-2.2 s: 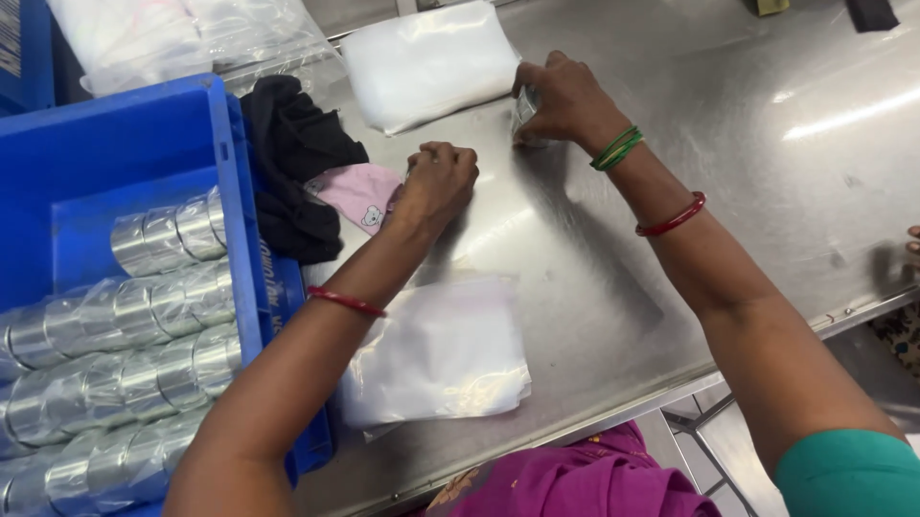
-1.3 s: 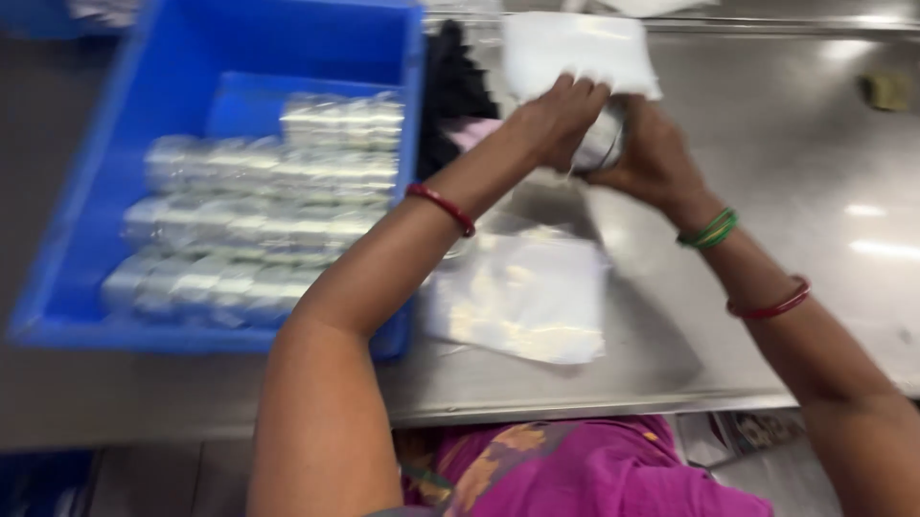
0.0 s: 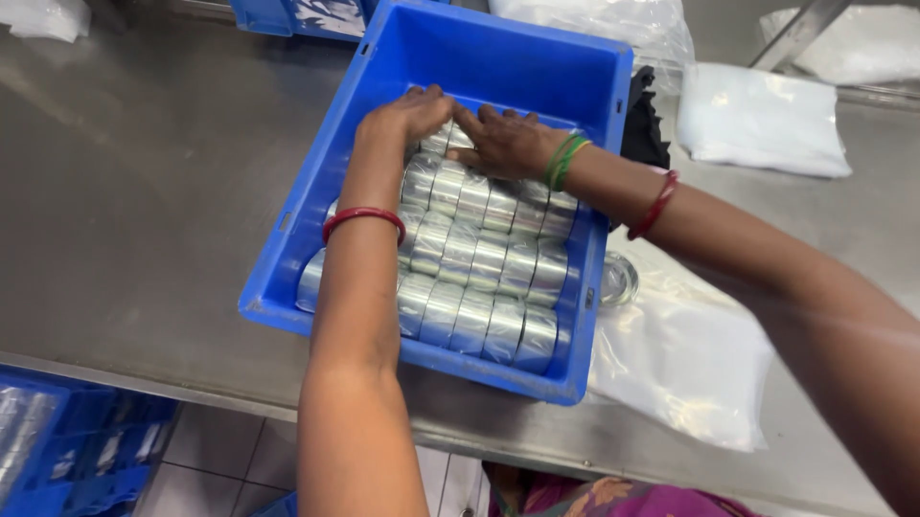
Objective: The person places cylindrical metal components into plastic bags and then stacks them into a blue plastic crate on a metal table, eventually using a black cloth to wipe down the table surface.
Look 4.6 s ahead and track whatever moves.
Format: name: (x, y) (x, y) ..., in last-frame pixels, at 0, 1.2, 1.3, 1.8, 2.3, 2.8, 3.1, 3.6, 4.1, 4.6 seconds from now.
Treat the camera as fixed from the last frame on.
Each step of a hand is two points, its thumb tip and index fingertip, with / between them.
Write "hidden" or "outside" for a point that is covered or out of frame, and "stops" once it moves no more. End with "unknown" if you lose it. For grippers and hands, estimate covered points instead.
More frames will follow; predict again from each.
plastic-bagged stack of metal cylinders: (443, 136) (385, 98) stops
black and pink cloth bundle: (644, 126) (644, 126) (644, 126) (667, 137) (732, 185) outside (882, 325) (854, 310) outside outside
left hand: (456, 103)/(439, 88) (747, 453)/(747, 386) (711, 418)/(724, 376) (750, 416)/(723, 386) (790, 354)/(754, 352) (882, 354)/(891, 345) (843, 358)/(850, 348) (826, 438)/(836, 429) (805, 449)/(804, 440) (810, 439)/(819, 434)
right hand: (449, 158)/(446, 108) (678, 236)/(710, 166) (642, 213)/(677, 145) (680, 170)/(709, 118) (755, 189)/(748, 167) (810, 437)/(806, 343) (776, 391)/(793, 329) (777, 333)/(816, 303) outside (852, 368)/(877, 328)

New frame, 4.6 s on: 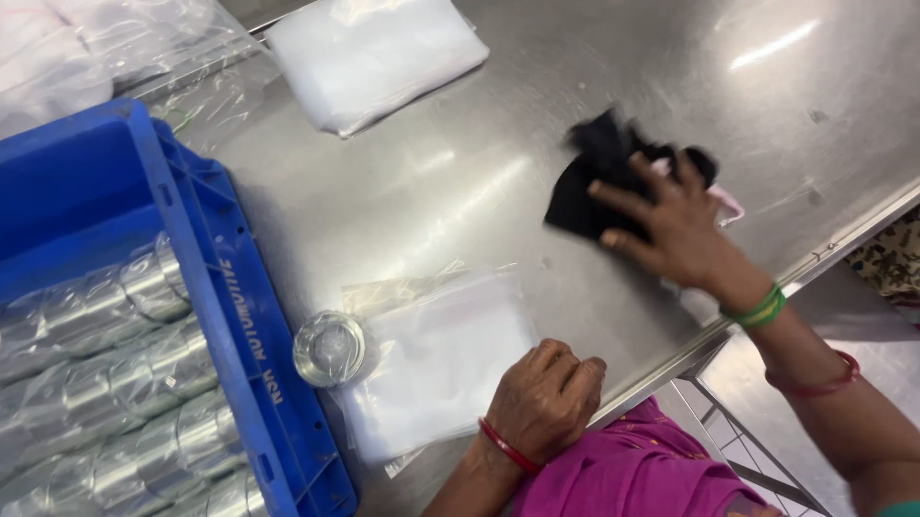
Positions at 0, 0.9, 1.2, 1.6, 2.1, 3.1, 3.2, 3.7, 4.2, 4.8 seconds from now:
black and pink cloth bundle: (628, 180) outside outside (702, 9) (909, 117) (691, 78) (746, 77) (674, 107) (632, 127) (662, 126)
left hand: (592, 375)/(594, 367) (578, 402)/(579, 395) (542, 389)/(543, 379) (539, 381)/(538, 370) (563, 389)/(567, 378) (587, 374)/(588, 363) (584, 373)/(585, 362) (584, 381)/(587, 366) (583, 377)/(584, 366) (588, 377)/(592, 370)
right hand: (605, 239)/(601, 189) outside outside (674, 8)/outside (877, 106)/outside (757, 55)/(725, 37) (800, 54)/(770, 35) (678, 92)/(691, 73) (581, 170)/(597, 101) (731, 76)/(713, 74)

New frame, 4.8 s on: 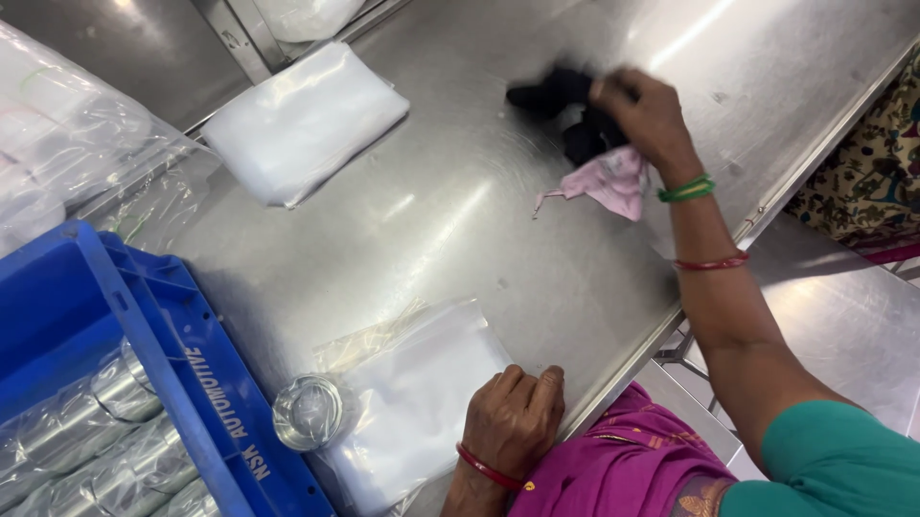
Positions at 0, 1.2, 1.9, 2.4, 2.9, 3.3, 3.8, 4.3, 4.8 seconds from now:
black and pink cloth bundle: (582, 126) (446, 21) stops
left hand: (552, 382)/(554, 374) (548, 378)/(545, 380) (524, 372)/(509, 355) (504, 404)/(493, 405) (517, 389)/(500, 410) (494, 387)/(475, 362) (494, 379)/(489, 385) (513, 383)/(502, 383) (512, 380)/(502, 383)

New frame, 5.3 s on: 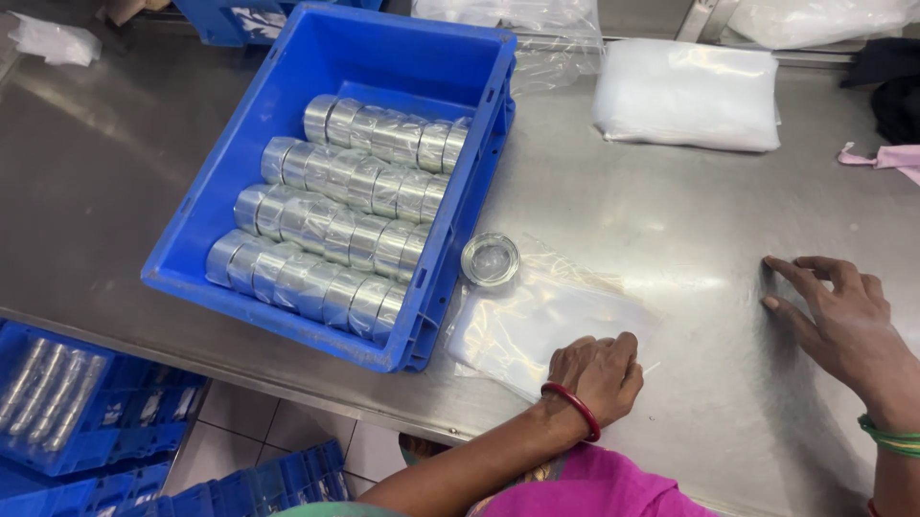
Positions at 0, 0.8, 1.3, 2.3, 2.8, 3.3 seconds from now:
left hand: (635, 368)/(624, 362) (640, 365)/(633, 362) (655, 342)/(640, 342) (655, 344)/(640, 345) (659, 340)/(643, 342) (673, 344)/(645, 347)
right hand: (772, 306)/(777, 266) (776, 300)/(782, 262) outside/(834, 223) (916, 236)/(827, 241) (858, 249)/(841, 272) outside

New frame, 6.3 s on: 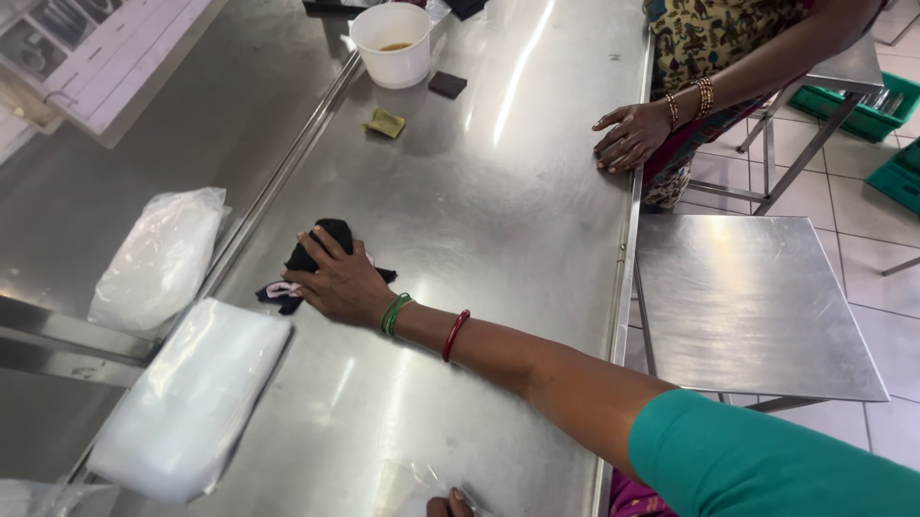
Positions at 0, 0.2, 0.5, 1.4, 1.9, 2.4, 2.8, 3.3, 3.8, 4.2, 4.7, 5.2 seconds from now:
black and pink cloth bundle: (325, 261) (315, 269) (308, 269) (313, 290) (386, 234) (477, 190) (466, 260) (451, 277) stops
right hand: (298, 295)/(287, 275) (292, 299)/(282, 281) (290, 296)/(279, 277) (309, 321)/(293, 297) (387, 259)/(372, 239) (471, 205)/(467, 184) (463, 289)/(453, 256) (453, 309)/(441, 280) stops

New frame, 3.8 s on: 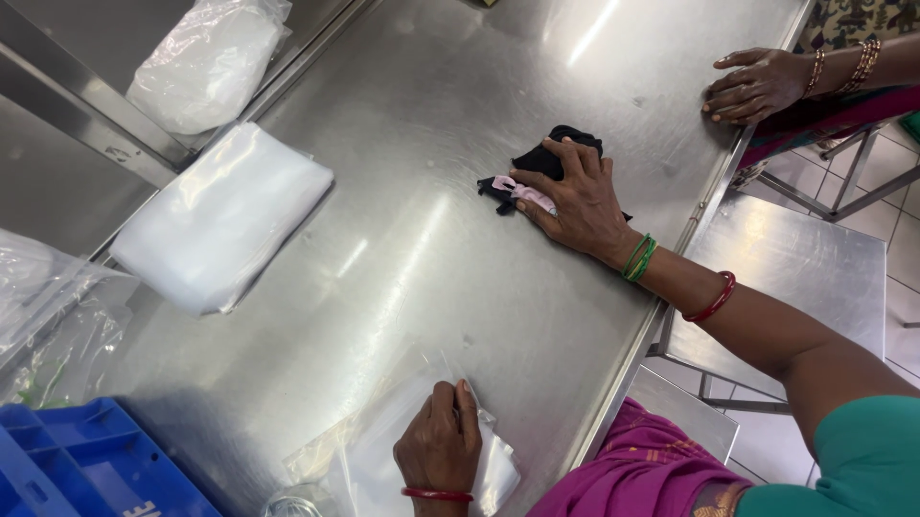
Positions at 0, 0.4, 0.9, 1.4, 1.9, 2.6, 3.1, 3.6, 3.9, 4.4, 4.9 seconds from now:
black and pink cloth bundle: (546, 169) (550, 168) (549, 171) (545, 173) (548, 166) (551, 164) (544, 170) (555, 123) (614, 74) (573, 205) (587, 199)
left hand: (459, 382)/(456, 407) (461, 383)/(459, 405) (457, 383)/(454, 408) (461, 385)/(455, 409) (461, 393)/(454, 397) (458, 392)/(453, 398) (445, 384)/(441, 396) (484, 374)/(474, 391) (497, 373)/(487, 395) stops
right hand: (522, 210)/(518, 176) (521, 209)/(518, 175) (520, 211)/(518, 179) (520, 212)/(518, 179) (522, 208)/(518, 177) (524, 210)/(519, 178) (520, 218)/(515, 187) (532, 164)/(528, 126) (582, 104)/(588, 71) (566, 177)/(556, 172) (590, 156)/(590, 121)

